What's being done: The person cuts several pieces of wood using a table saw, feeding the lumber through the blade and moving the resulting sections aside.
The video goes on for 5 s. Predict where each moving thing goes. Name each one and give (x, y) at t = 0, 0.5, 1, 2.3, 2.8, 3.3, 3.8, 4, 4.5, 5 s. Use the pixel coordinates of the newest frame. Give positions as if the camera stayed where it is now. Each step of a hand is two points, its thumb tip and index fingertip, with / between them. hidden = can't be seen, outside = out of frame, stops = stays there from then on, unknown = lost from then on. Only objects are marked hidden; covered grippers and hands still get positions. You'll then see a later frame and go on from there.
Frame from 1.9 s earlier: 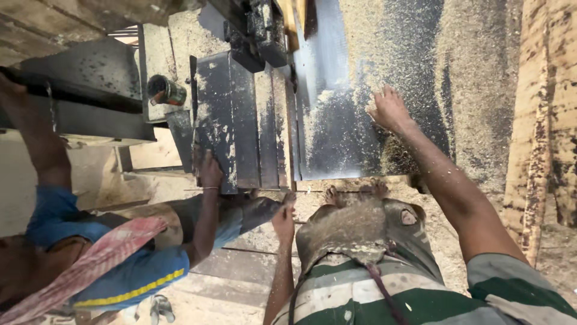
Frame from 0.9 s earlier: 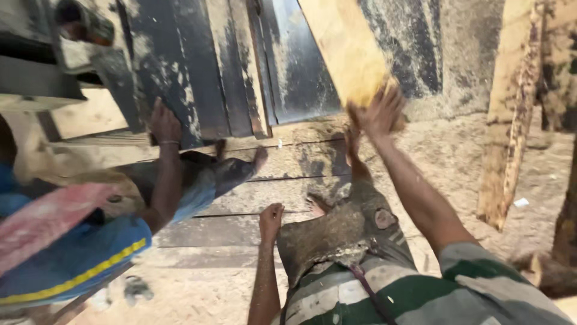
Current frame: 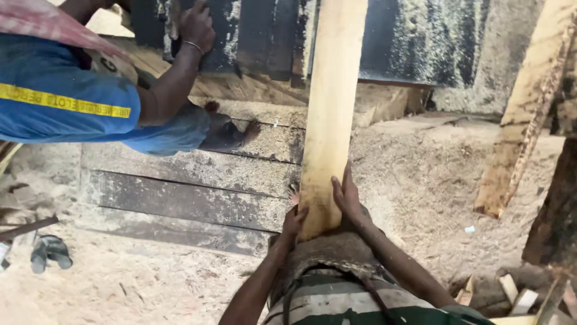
wide pale wooden plank: (334, 113) (344, 42) outside outside hidden hidden hidden hidden hidden hidden
curved bark-edged timber: hidden hidden hidden hidden outside outside (519, 54) (439, 107) (365, 112) (370, 97)
left hand: (309, 200)/(309, 195) (320, 132)/(322, 136) (304, 164)/(299, 165) (300, 184)/(294, 188) (337, 164)/(325, 163) (524, 124)/(504, 124) (439, 120)/(428, 117) (388, 174)/(372, 155) (364, 222)/(351, 203) (363, 201)/(345, 179)
right hand: (334, 172)/(350, 153) (347, 93)/(364, 78) outside (453, 138)/(483, 129) (554, 181)/(566, 177) outside/(567, 116) (446, 166)/(439, 157) (410, 176)/(409, 166) (370, 195)/(375, 182) (376, 173)/(371, 165)

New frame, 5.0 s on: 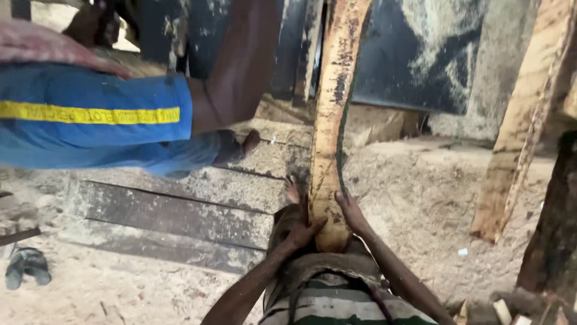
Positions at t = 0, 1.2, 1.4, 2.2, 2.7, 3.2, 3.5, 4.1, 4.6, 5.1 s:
curved bark-edged timber: (334, 117) (348, 24) (350, 18) (369, 10) outside outside outside outside (365, 130) (324, 160)
left hand: (323, 219)/(309, 196) (344, 106)/(326, 82) (345, 88)/(328, 67) (353, 96)/(344, 67) (348, 49)/(340, 27) (346, 87)/(337, 71) (328, 135)/(316, 129) (329, 178)/(325, 171) (355, 196)/(347, 184) (308, 261)/(304, 248)
right hand: (337, 193)/(335, 183) (357, 89)/(362, 86) (359, 73)/(361, 72) (376, 62)/(389, 54) (374, 21)/(388, 16) outside (421, 14)/outside (442, 164)/(466, 160) (374, 179)/(373, 167) (322, 242)/(325, 227)

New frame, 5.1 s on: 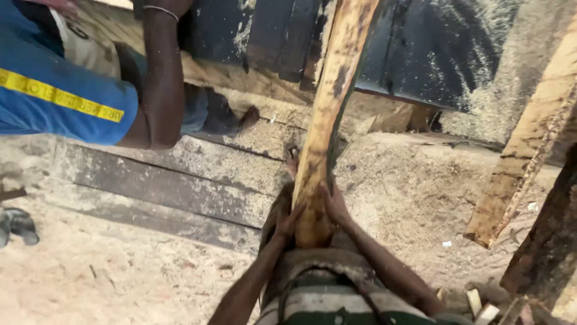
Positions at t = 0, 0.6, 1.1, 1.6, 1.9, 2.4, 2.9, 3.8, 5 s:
curved bark-edged timber: (332, 108) (371, 49) (378, 19) (366, 9) (362, 23) outside (374, 26) (358, 91) (344, 59)
left hand: (303, 213)/(298, 201) (351, 144)/(333, 120) (382, 58)/(366, 36) (373, 69)/(349, 33) (347, 85)/(346, 51) (361, 14)/outside (339, 84)/(330, 72) (341, 178)/(333, 173) (358, 141)/(329, 98)
right hand: (322, 190)/(325, 178) (367, 129)/(367, 118) (396, 51)/(395, 45) (382, 53)/(389, 33) (384, 54)/(391, 45) outside outside (356, 154)/(366, 135) (326, 109)/(353, 99)

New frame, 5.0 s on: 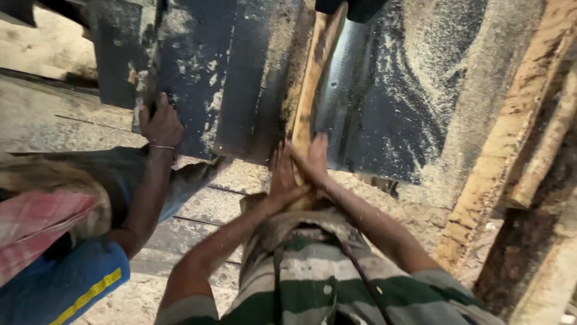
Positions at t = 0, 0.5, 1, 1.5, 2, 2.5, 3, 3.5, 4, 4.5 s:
curved bark-edged timber: (311, 90) (313, 74) (318, 104) (348, 35) hidden hidden hidden hidden hidden hidden
thin pale wooden slab: hidden (486, 130) (486, 130) (486, 130) (486, 130) (481, 143) (409, 179) (304, 192) (321, 125) (398, 243)
narrow weathered wooden strip: (294, 81) (294, 81) (294, 81) (294, 81) (294, 81) (301, 97) (266, 145) (170, 86) (177, 68) (177, 68)
left hand: (315, 183)/(287, 143) (328, 126)/(298, 84) (299, 141)/(300, 120) (311, 91)/(305, 75) (250, 204)/(244, 198) (269, 146)/(272, 154) (251, 223)/(246, 212) (186, 179)/(177, 174) (348, 136)/(324, 107) (407, 236)/(410, 220)
right hand: (289, 148)/(318, 133) (310, 94)/(330, 81) (336, 132)/(337, 121) (369, 29)/(370, 23) unknown

